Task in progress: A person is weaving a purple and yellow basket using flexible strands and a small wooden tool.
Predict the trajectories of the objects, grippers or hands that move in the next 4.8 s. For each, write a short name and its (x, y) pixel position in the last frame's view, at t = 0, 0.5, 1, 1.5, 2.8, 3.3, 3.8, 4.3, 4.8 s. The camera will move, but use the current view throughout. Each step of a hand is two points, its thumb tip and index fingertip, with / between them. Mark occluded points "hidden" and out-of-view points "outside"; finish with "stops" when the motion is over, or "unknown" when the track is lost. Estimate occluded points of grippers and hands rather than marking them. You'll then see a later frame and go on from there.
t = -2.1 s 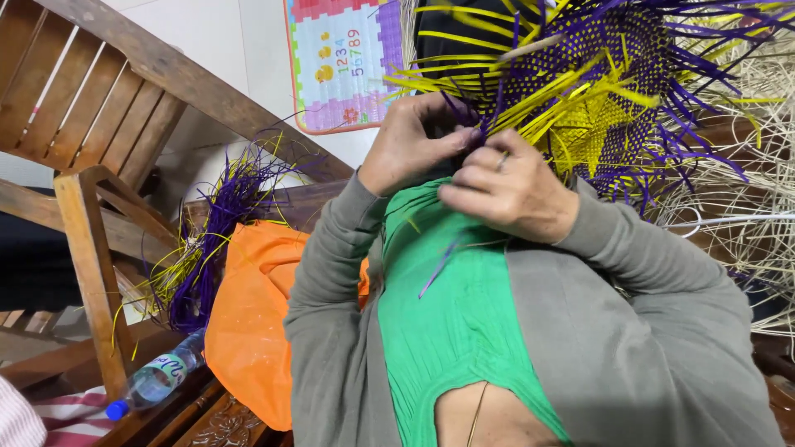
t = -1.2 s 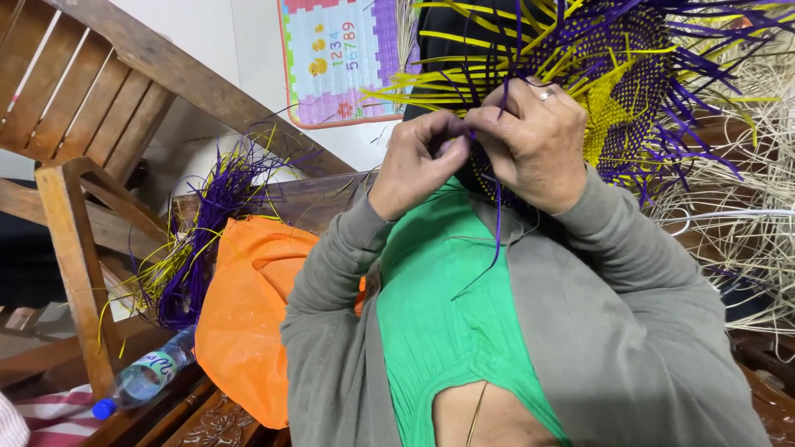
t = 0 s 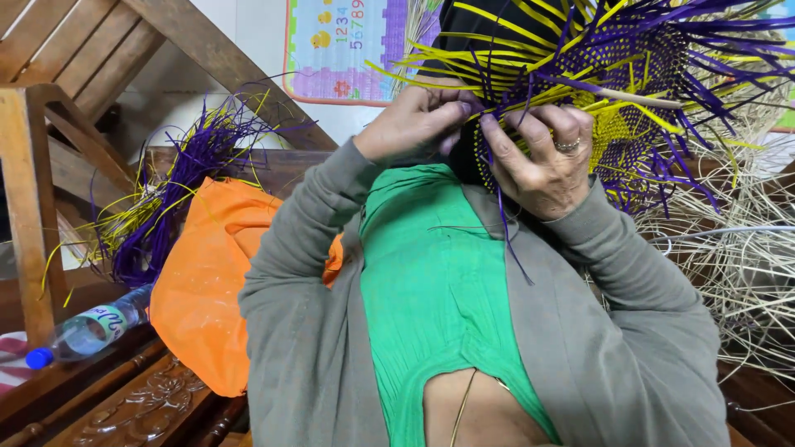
left hand: (468, 108)/(481, 123) (484, 114)/(481, 117) (480, 122)/(484, 121) (479, 116)/(484, 117) (488, 115)/(491, 122) (484, 110)/(485, 117) (490, 115)/(487, 112) (485, 114)/(486, 112) (497, 116)/(489, 106)
right hand: (491, 141)/(485, 118) (493, 137)/(486, 121) (494, 121)/(492, 106) (491, 126)/(484, 126) (488, 98)/(500, 95) (495, 107)/(496, 103) (511, 94)/(499, 89) (499, 103)/(501, 96) (511, 104)/(500, 99)

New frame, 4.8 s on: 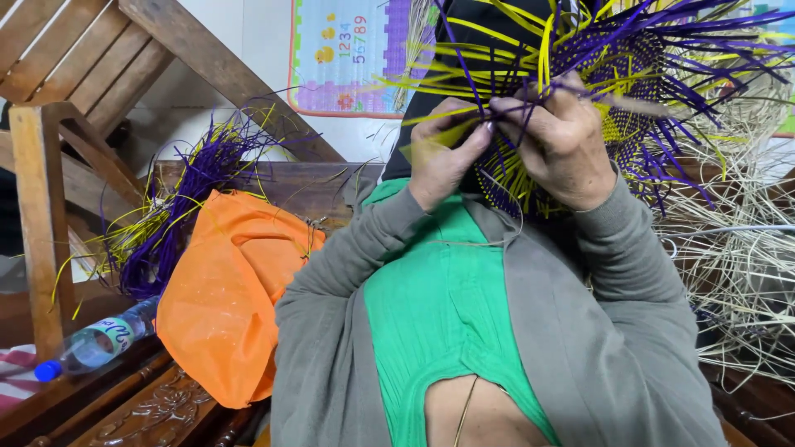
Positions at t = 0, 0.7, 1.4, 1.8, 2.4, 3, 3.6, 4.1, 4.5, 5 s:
left hand: (493, 125)/(485, 116) (486, 125)/(499, 111) (464, 124)/(478, 112) (469, 125)/(477, 127) (477, 135)/(480, 137) (482, 124)/(483, 124) (488, 109)/(484, 125) (487, 123)/(479, 132) (485, 123)/(482, 121) (482, 120)/(484, 121)
right hand: (506, 114)/(495, 109) (497, 118)/(495, 108) (473, 158)/(505, 124) (487, 153)/(522, 122) (481, 118)/(480, 111) (486, 144)/(487, 146) (487, 147)/(483, 128) (493, 144)/(487, 133) (504, 143)/(496, 125) (490, 136)/(487, 127)

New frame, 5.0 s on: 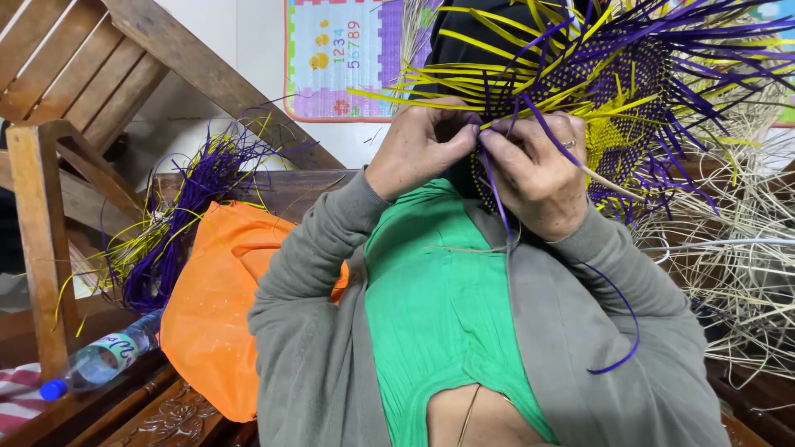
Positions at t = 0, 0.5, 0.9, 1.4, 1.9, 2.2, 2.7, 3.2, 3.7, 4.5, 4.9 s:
left hand: (476, 127)/(478, 128) (478, 126)/(483, 123) (472, 125)/(468, 130) (477, 131)/(481, 124) (472, 127)/(465, 131) (475, 130)/(476, 124) (482, 124)/(483, 121) (479, 123)/(473, 123) (484, 122)/(475, 134) (486, 127)/(486, 113) (490, 118)/(473, 115)
right hand: (484, 143)/(482, 135) (494, 119)/(501, 124) (705, 117)/(727, 144) (496, 140)/(480, 136) (480, 116)/(485, 115) (490, 111)/(486, 108) (495, 123)/(492, 129) (495, 110)/(496, 105) (504, 101)/(495, 102) (500, 115)/(493, 107) (456, 164)/(481, 140)

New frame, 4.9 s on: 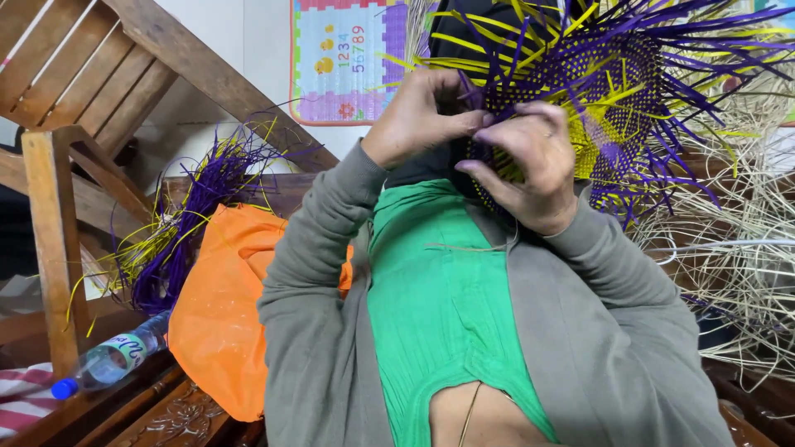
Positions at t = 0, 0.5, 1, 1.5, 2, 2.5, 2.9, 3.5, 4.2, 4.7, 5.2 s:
left hand: (491, 118)/(474, 115) (469, 117)/(455, 129) (471, 133)/(473, 131) (476, 122)/(480, 124) (480, 121)/(460, 135) (473, 128)/(478, 127) (475, 123)/(473, 118) (477, 123)/(474, 125) stops
right hand: (457, 163)/(482, 139) (475, 153)/(483, 148) (477, 113)/(481, 110) (484, 138)/(480, 141) (483, 148)/(479, 132) (483, 141)/(480, 125) (491, 148)/(491, 130) (489, 139)/(490, 123) (497, 108)/(507, 110) (492, 137)/(493, 132) (483, 136)/(485, 131)

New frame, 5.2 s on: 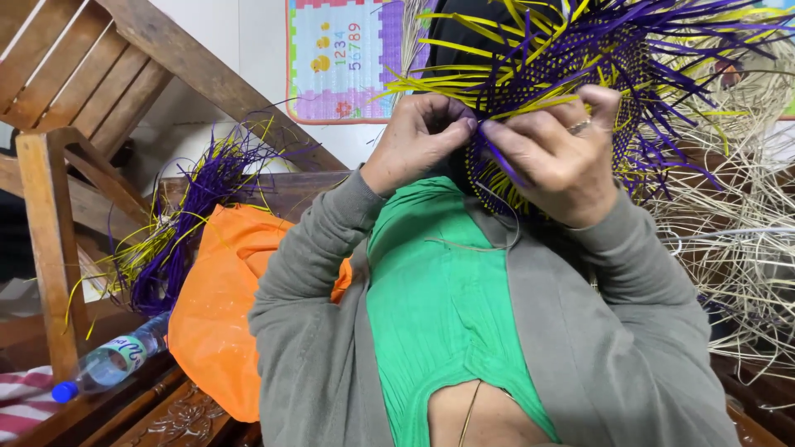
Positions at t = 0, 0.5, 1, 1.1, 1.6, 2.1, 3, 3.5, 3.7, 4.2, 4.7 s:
left hand: (472, 122)/(473, 129) (472, 122)/(471, 124) (475, 127)/(476, 118) (472, 126)/(469, 121) (481, 120)/(483, 121) (480, 120)/(479, 123) (483, 112)/(485, 120) (484, 127)/(488, 113) (488, 116)/(498, 105) (460, 116)/(455, 110) (471, 119)/(471, 127)
right hand: (484, 135)/(485, 130) (481, 101)/(483, 100) (490, 111)/(490, 96) (489, 113)/(486, 102) (497, 128)/(493, 130) (498, 109)/(501, 102) (498, 143)/(497, 144) (501, 114)/(496, 103) (495, 117)/(504, 122) (477, 142)/(501, 117) (485, 118)/(489, 92)

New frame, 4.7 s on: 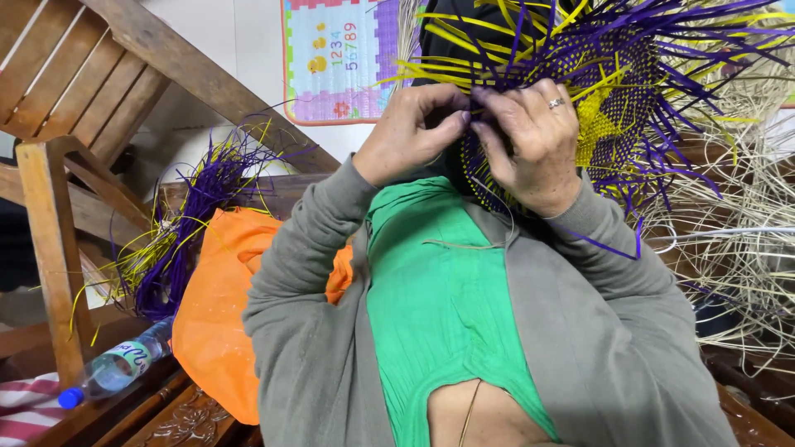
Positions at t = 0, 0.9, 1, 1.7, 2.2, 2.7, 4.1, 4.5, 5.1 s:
right hand: (475, 116)/(478, 89) (475, 141)/(474, 130) (480, 139)/(473, 123) (487, 132)/(478, 118) (493, 138)/(488, 122) (712, 273)/(743, 273) (467, 139)/(475, 111) (485, 101)/(492, 99) (650, 51)/(647, 62)

